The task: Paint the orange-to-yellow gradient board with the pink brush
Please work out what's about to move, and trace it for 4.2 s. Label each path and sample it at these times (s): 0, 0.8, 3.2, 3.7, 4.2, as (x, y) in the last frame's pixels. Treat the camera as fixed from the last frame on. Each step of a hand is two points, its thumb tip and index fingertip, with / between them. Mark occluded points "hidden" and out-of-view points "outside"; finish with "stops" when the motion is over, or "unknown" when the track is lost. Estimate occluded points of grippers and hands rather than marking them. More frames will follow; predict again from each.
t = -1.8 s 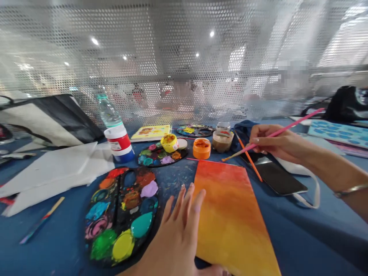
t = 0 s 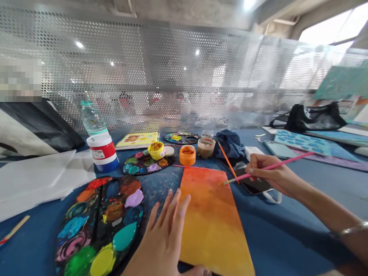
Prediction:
pink paintbrush: (267, 169) (269, 167) (267, 173) (273, 169) (242, 158)
left hand: (204, 267)/(189, 199) (199, 259)/(192, 198) unknown
right hand: (244, 170)/(257, 174) (244, 168)/(257, 172) (239, 173)/(257, 178) (242, 168)/(263, 174) (222, 164)/(239, 164)

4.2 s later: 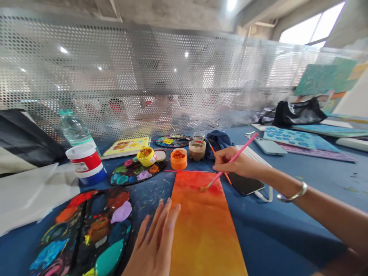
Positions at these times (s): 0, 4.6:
pink paintbrush: (231, 161) (239, 145)
right hand: (212, 168)/(228, 167) (217, 154)/(231, 155)

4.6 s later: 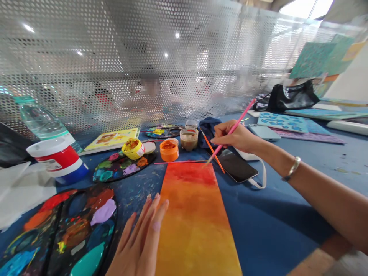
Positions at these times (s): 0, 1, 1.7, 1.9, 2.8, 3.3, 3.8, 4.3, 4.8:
pink paintbrush: (231, 132) (261, 149) (238, 186) (227, 178) (214, 146) (220, 140) (222, 144) (225, 143) (229, 140)
orange-to-yellow gradient board: (193, 215) (193, 215) (183, 229) (175, 228) (172, 220) (177, 217) (177, 216) (179, 216) (182, 214)
right hand: (208, 143)/(223, 143) (234, 146)/(227, 154) (209, 188)/(200, 186) (197, 178)/(195, 181) (192, 155)/(205, 157) (195, 150)/(211, 153) (194, 153)/(203, 157) (197, 158)/(207, 159) (202, 158)/(214, 157)

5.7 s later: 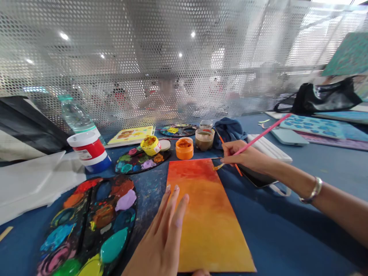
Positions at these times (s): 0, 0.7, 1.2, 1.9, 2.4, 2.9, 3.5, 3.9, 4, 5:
pink paintbrush: (252, 142) (251, 140) (249, 143) (248, 142) (248, 145) (252, 138) (248, 146) (253, 145) (257, 142) (256, 135)
left hand: (200, 263)/(186, 200) (199, 259)/(188, 199) (197, 260)/(187, 199) (193, 256)/(186, 199) (192, 257)/(187, 200) (195, 254)/(186, 200) (186, 246)/(185, 204) (187, 254)/(184, 208) (186, 253)/(183, 207) (194, 263)/(185, 209)
right hand: (222, 161)/(233, 159) (223, 162)/(236, 159) (225, 166)/(237, 161) (226, 163)/(240, 159) (227, 167)/(239, 162) (222, 155)/(236, 154) (225, 164)/(238, 161) (230, 169)/(243, 163) (227, 167)/(239, 163) (226, 153)/(241, 155)

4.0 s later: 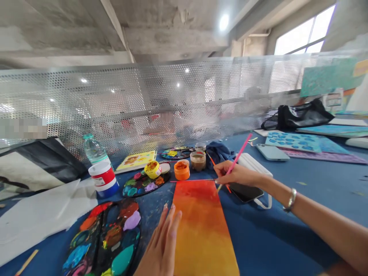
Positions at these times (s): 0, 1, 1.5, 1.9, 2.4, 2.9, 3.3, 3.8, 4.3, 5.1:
pink paintbrush: (235, 163) (233, 159) (247, 227) (254, 213) (239, 154) (225, 151) (210, 148) (202, 145) (204, 140) (202, 145)
orange-to-yellow gradient board: (200, 226) (200, 226) (200, 226) (189, 231) stops
left hand: (186, 267)/(178, 219) (191, 274)/(179, 220) outside/(176, 217) (161, 267)/(154, 214) (99, 190)/(135, 184) (127, 163)/(143, 161) (142, 158)/(150, 151) (138, 159)/(148, 151) (142, 165)/(151, 156) (143, 165)/(152, 157)
right hand: (216, 186)/(224, 182) (213, 174)/(224, 174) (216, 212)/(210, 198) (218, 191)/(209, 184) (205, 160)/(214, 166) (194, 152)/(200, 160) (189, 150)/(199, 153) (192, 148)/(193, 147) (192, 145)/(200, 148) (194, 142)/(196, 141)

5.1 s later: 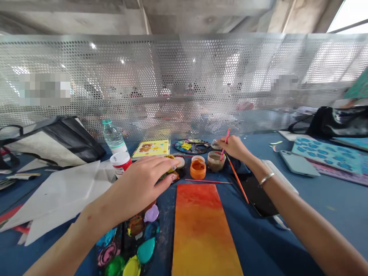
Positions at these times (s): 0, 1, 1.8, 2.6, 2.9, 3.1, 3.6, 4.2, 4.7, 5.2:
pink paintbrush: (224, 146) (222, 147) (226, 144) (223, 147) (224, 147) (225, 146) (228, 142) (241, 135) (226, 145) (232, 139)
left hand: (175, 175)/(181, 164) (169, 169)/(174, 163) (168, 170)/(173, 162) (168, 170)/(173, 163) (168, 170)/(173, 163) (169, 171)/(174, 164) (170, 173)/(174, 165) stops
right hand: (215, 141)/(217, 140) (215, 137)/(224, 144) (216, 140)/(216, 135) (215, 142)/(215, 137) unknown

